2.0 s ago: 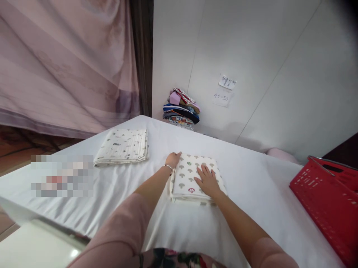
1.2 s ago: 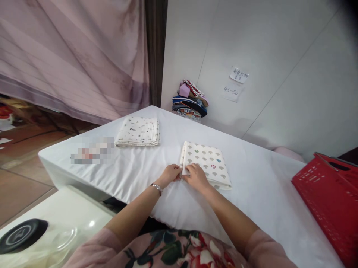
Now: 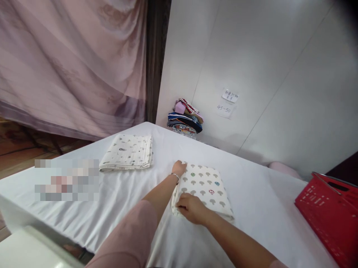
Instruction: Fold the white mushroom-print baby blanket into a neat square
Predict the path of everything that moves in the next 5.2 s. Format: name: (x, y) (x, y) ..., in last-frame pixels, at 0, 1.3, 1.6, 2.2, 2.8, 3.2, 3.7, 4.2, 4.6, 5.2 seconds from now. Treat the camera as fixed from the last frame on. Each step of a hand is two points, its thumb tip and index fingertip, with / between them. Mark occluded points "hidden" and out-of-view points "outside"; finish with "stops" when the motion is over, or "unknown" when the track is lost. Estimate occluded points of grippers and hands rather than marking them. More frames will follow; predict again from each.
white mushroom-print baby blanket: (202, 188) (200, 187) (202, 187) (206, 193) (207, 197) (211, 202) (218, 206) (217, 204) (188, 197) (189, 198)
left hand: (185, 165)/(182, 163) (187, 174)/(180, 165) (186, 187)/(179, 176) (189, 197)/(180, 183) (190, 204)/(180, 190) (188, 180)/(181, 171) (202, 197)/(193, 195) (206, 188)/(199, 187) (175, 189)/(167, 187) (185, 198)/(185, 184)
right hand: (179, 208)/(175, 212) (220, 185)/(222, 180) (221, 192)/(223, 187) (233, 201)/(233, 199) (228, 203)/(227, 202) (233, 207)/(231, 203) (234, 191)/(234, 179) (250, 198)/(252, 197) (233, 198)/(230, 195) (220, 188)/(216, 183)

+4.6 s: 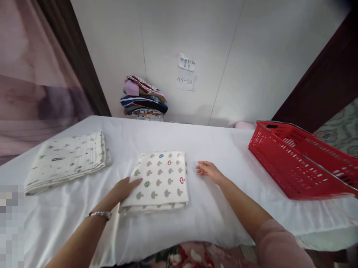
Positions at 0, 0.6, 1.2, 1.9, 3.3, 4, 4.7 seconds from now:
left hand: (141, 179)/(135, 180) (155, 182)/(154, 170) (156, 165)/(155, 157) unknown
right hand: (199, 165)/(197, 163) (189, 160)/(185, 157) (185, 157)/(182, 155) (183, 156)/(182, 156) (185, 156)/(183, 155) (190, 160)/(188, 160) (188, 195)/(189, 197)

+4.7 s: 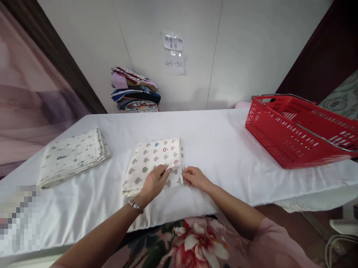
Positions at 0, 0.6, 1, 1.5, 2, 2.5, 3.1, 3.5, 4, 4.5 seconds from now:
left hand: (170, 170)/(169, 174) (173, 183)/(176, 175) (171, 179)/(175, 174) (175, 185)/(178, 180) (130, 192)/(129, 184) (129, 194)/(128, 186) (119, 199)/(124, 193) (144, 174)/(145, 163) (137, 160)/(137, 155) (143, 155)/(142, 159)
right hand: (182, 175)/(183, 176) (183, 175)/(183, 178) (181, 179)/(181, 181) (180, 176)/(181, 173) (175, 183)/(174, 171) (178, 186)/(164, 179) (179, 186)/(166, 182) (153, 169)/(153, 156) (161, 158)/(169, 147) (165, 154)/(173, 145)

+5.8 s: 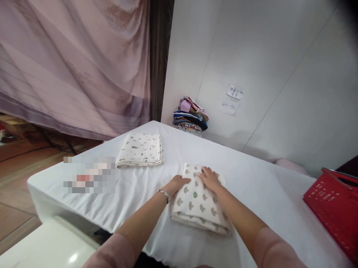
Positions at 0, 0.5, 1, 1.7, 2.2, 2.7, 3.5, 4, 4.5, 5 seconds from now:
white mushroom-print baby blanket: (200, 197) (196, 192) (199, 193) (203, 187) stops
left hand: (192, 179)/(188, 181) (187, 174)/(183, 174) unknown
right hand: (199, 173)/(203, 167) (204, 168)/(209, 171) (210, 173)/(215, 175) (207, 211)/(204, 206) (213, 214)/(207, 210) (211, 227)/(206, 215) (220, 226)/(212, 215) (213, 225)/(209, 216) (205, 216)/(203, 217) (211, 218)/(203, 215)

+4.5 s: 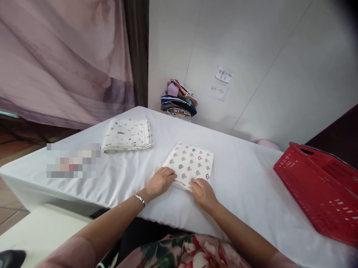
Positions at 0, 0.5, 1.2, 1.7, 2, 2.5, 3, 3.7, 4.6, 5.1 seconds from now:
white mushroom-print baby blanket: (189, 165) (189, 164) (189, 165) (193, 171) (195, 175) (193, 176) (186, 173) (186, 174) (192, 161) (193, 161)
left hand: (173, 178)/(177, 177) (176, 180)/(178, 180) (170, 164)/(170, 162) (179, 170)/(176, 169) (185, 175)/(181, 172) (181, 173)/(178, 175) (173, 165)/(173, 163) (171, 167)/(171, 167) (187, 145)/(188, 139) (184, 180)/(191, 173)
right hand: (192, 187)/(191, 188) (197, 188)/(191, 187) (184, 190)/(183, 173) (197, 168)/(199, 160) (195, 161)/(198, 153) (191, 160)/(195, 154) (181, 155)/(185, 149) (182, 155)/(183, 148) (213, 166)/(212, 166) (212, 167)/(211, 167)

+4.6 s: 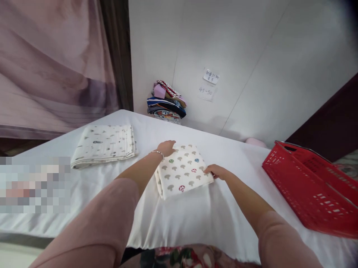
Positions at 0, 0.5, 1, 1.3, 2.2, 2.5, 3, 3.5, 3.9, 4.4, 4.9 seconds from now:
left hand: (175, 151)/(177, 145) (173, 193)/(180, 184) (175, 192)/(178, 187) (178, 192)/(181, 186) (177, 185)/(186, 179) (174, 188)/(181, 184) (175, 187)/(179, 188) (186, 190)/(186, 190) (186, 189)/(186, 190) (186, 188)/(186, 189) (187, 189)/(191, 188)
right hand: (204, 172)/(203, 172) (203, 174)/(203, 173) (212, 192)/(211, 182) (212, 193)/(207, 187) (207, 192)/(203, 189) (210, 191)/(204, 187) (213, 192)/(208, 193) (210, 194)/(205, 192) (208, 192)/(203, 191) (208, 192)/(203, 191) (207, 190)/(203, 189)

